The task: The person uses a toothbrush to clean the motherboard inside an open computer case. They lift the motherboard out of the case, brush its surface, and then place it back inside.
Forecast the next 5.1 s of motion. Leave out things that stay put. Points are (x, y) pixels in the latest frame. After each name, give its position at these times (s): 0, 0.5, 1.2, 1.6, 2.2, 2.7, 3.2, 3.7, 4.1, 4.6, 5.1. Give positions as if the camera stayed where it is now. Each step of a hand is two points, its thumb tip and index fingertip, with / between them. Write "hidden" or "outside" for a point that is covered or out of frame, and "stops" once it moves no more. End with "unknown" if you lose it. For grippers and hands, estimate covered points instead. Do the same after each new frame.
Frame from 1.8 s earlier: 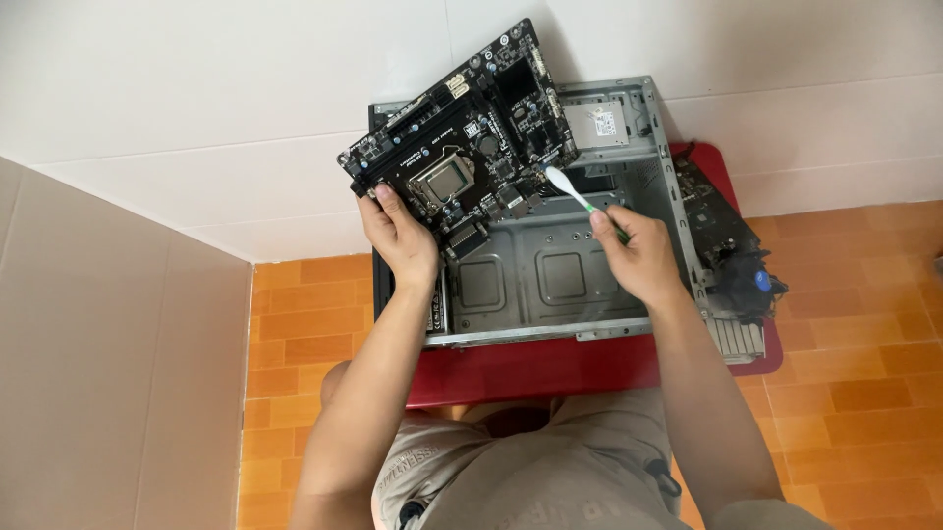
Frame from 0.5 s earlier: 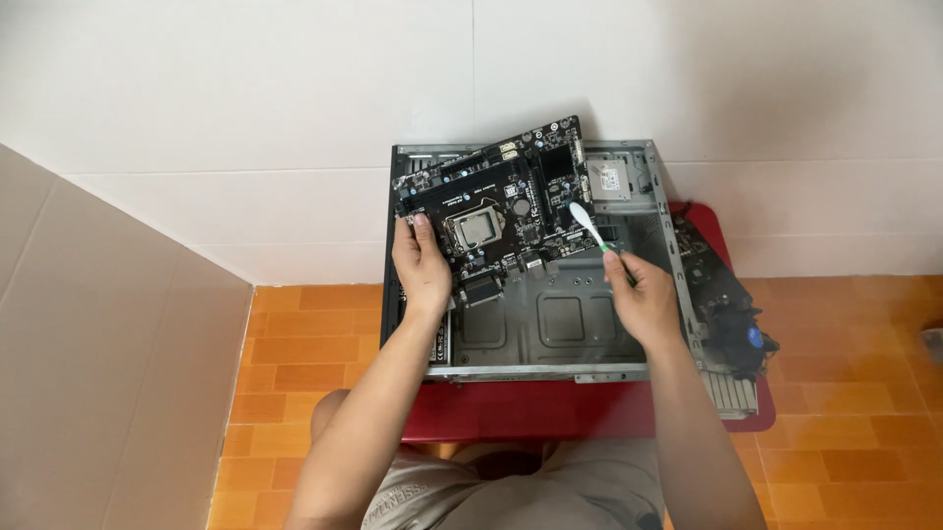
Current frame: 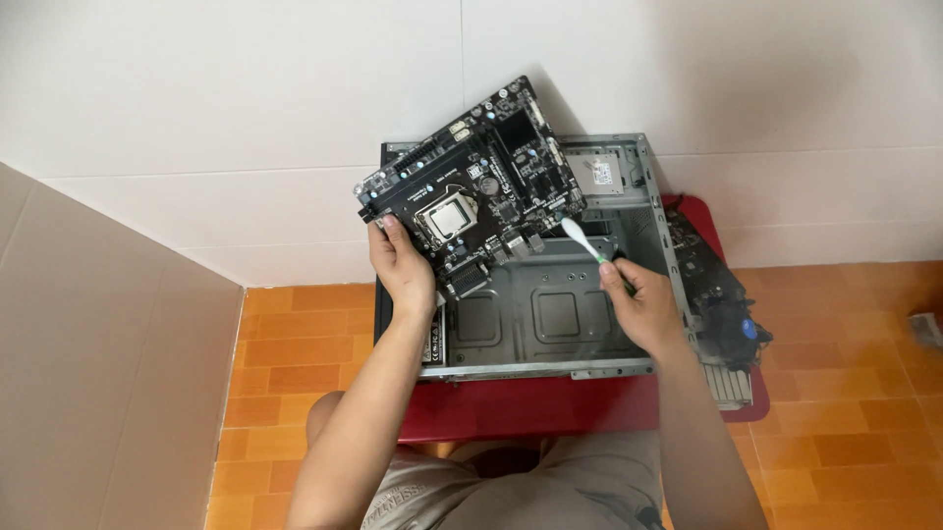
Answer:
black motherboard: (474, 187) (475, 188) (478, 191) (476, 191) (489, 201) (490, 204) (496, 212) (501, 222) (506, 229) stops
left hand: (387, 220)/(401, 210) (389, 221)/(395, 205) (394, 224)/(400, 210) (393, 225)/(403, 214) (407, 225)/(408, 206) (409, 231)/(409, 211) (417, 226)/(415, 207) (424, 227)/(438, 229) (428, 230)/(434, 216) (430, 232)/(440, 222) (432, 224)/(447, 226)

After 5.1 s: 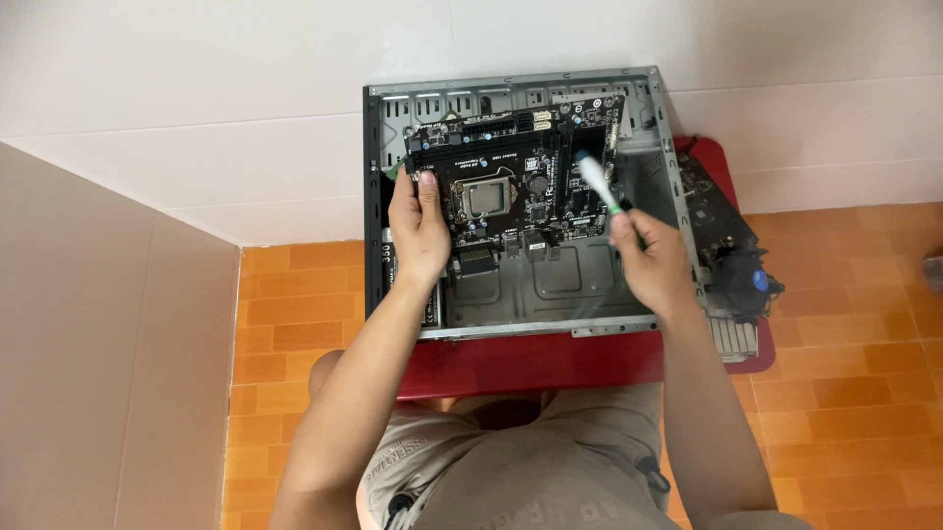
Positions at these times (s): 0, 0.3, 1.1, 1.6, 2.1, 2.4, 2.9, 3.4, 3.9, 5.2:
black motherboard: (511, 177) (516, 175) (523, 182) (486, 151) (522, 182) (516, 178) stops
green and white toothbrush: (613, 206) (603, 206) (619, 202) (583, 221) (610, 207) (635, 197) (623, 198) (617, 194) (638, 185) (619, 194)
left hand: (423, 174)/(440, 176) (424, 175)/(442, 185) (432, 174)/(449, 189) (391, 171)/(396, 145) (430, 179)/(446, 174) (423, 175)/(442, 170) (423, 177)/(439, 166) (420, 177)/(438, 184) stops
right hand: (614, 218)/(610, 248) (610, 217)/(608, 248) (627, 211)/(613, 245) (593, 230)/(599, 264) (616, 215)/(609, 250) (636, 208)/(622, 245) (636, 211)/(618, 239) (629, 215)/(612, 223) (647, 206)/(626, 216) (631, 211)/(613, 224)

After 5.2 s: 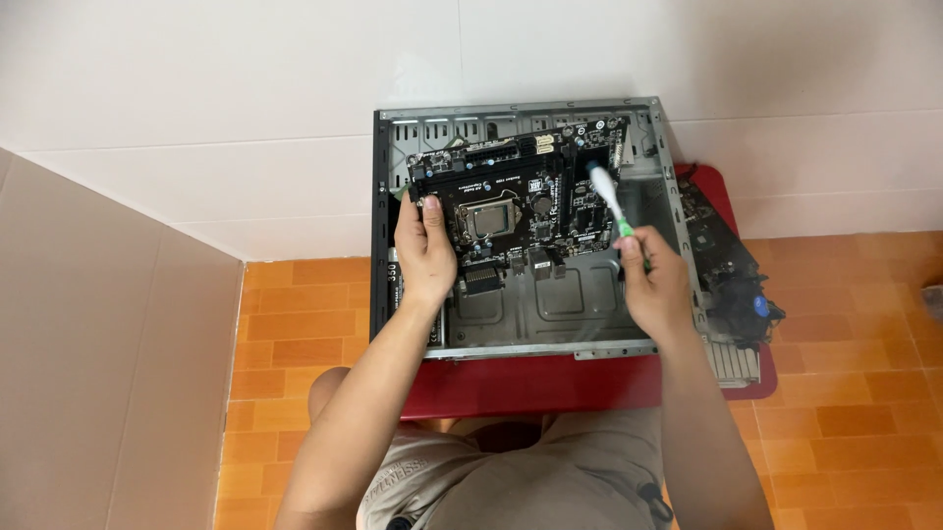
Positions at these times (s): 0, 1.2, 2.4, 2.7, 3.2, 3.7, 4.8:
black motherboard: (517, 197) (517, 196) (483, 167) (484, 168) (504, 185) (512, 193) (523, 198)
green and white toothbrush: (620, 219) (641, 213) (616, 223) (613, 226) (611, 233) (609, 229) (637, 217)
left hand: (426, 198)/(444, 200) (426, 200)/(443, 213) (392, 200)/(408, 199) (394, 202)/(407, 194) (414, 208)/(421, 192) (421, 196)/(437, 179) (430, 198)/(446, 213)
right hand: (632, 237)/(615, 249) (654, 232)/(630, 248) (626, 237)/(612, 257) (623, 237)/(611, 260) (617, 239)/(607, 259) (619, 237)/(607, 256) (642, 232)/(624, 247)

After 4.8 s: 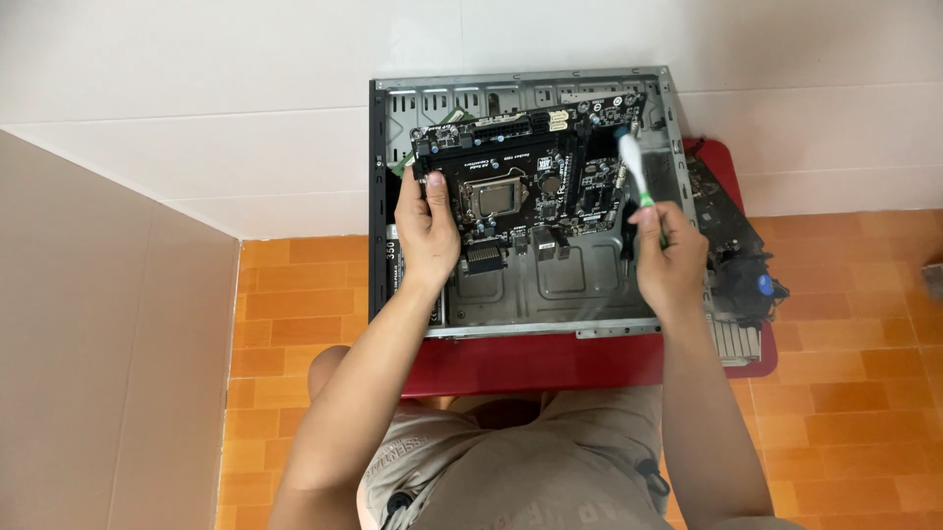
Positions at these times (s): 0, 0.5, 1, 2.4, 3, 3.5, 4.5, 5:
black motherboard: (526, 172) (524, 170) (517, 174) (493, 143) (491, 142) (511, 160) (529, 180) (530, 181)
green and white toothbrush: (644, 193) (632, 194) (645, 191) (631, 194) (644, 189) (646, 193) (544, 199) (553, 200)
left hand: (429, 172)/(445, 188) (427, 174)/(444, 187) (421, 172)/(440, 185) (395, 178)/(412, 173) (393, 174)/(412, 180) (418, 174)/(432, 171) (445, 182)/(455, 183) (447, 184)/(457, 186)
right hand: (649, 208)/(629, 223) (642, 210)/(623, 228) (653, 208)/(629, 227) (639, 210)/(622, 236) (650, 208)/(629, 233) (652, 210)/(628, 229) (558, 220)/(548, 229) (561, 223)/(552, 232)

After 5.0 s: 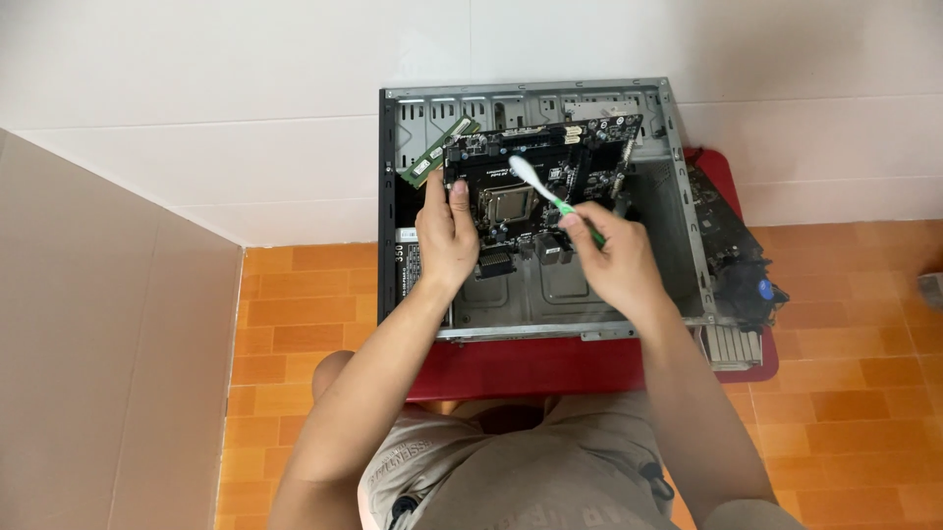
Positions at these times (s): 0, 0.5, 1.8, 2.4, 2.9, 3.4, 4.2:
black motherboard: (536, 185) (537, 185) (511, 162) (508, 155) (512, 155) (507, 150) (488, 146)
green and white toothbrush: (558, 203) (546, 199) (562, 247) (544, 263) (531, 272) (547, 268) (556, 248)
left hand: (456, 187)/(465, 190) (449, 187)/(459, 189) (426, 181)/(421, 173) (423, 189)/(424, 171) (426, 189)/(440, 190) (414, 181)/(432, 183) (402, 175)/(417, 172)
right hand: (567, 226)/(558, 234) (562, 221)/(551, 230) (575, 264)/(575, 282) (556, 280)/(558, 302) (554, 279)/(558, 300) (569, 279)/(574, 302) (571, 264)/(571, 276)

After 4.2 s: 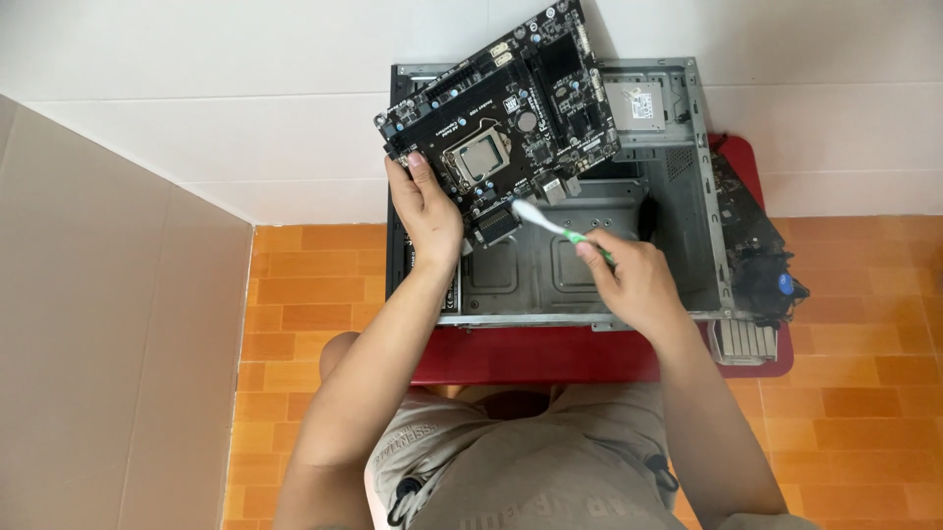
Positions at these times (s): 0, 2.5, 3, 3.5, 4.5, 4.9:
black motherboard: (501, 124) (527, 131) (522, 132) (519, 132) (499, 111) (507, 117)
green and white toothbrush: (567, 233) hidden hidden hidden (640, 192) (621, 202)
left hand: (410, 152)/(426, 149) (431, 158)/(415, 145) (431, 163)/(403, 150) (426, 163)/(422, 153) (404, 157)/(420, 147) (413, 157)/(419, 138)

